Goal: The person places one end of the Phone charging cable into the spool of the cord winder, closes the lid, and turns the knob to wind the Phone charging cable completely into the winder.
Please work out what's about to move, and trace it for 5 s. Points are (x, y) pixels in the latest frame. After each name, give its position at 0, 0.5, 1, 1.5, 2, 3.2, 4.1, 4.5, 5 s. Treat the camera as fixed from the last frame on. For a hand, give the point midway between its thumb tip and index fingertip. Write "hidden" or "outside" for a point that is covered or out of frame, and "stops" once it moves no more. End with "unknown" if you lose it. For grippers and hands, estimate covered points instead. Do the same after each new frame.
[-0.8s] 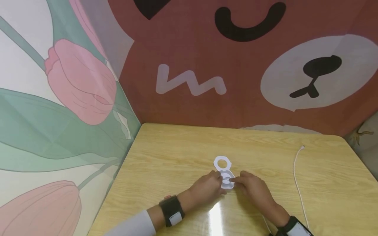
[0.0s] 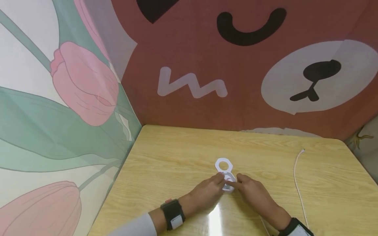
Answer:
right hand: (235, 184) (236, 184) (237, 182) (235, 182) (235, 180) (237, 185) (222, 163) (223, 157) (226, 179)

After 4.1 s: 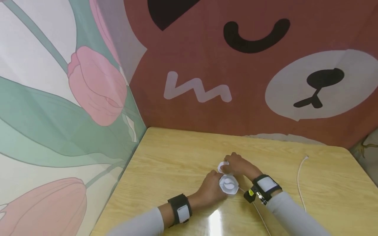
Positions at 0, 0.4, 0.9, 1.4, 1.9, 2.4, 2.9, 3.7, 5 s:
white hexagonal cord winder: (229, 183) (228, 182) (227, 185) (226, 183) (227, 183) (227, 185) (230, 179) (238, 161) hidden
white phone charging cable: (300, 193) (300, 193) (300, 194) (301, 195) (303, 197) (302, 196) (302, 194) (254, 188) hidden
left hand: (231, 189) (230, 188) (227, 189) (227, 188) (226, 188) (231, 189) (227, 176) (203, 167) unknown
right hand: (225, 166) (226, 160) (229, 182) (229, 191) (229, 195) (226, 184) (230, 178) (238, 162) unknown

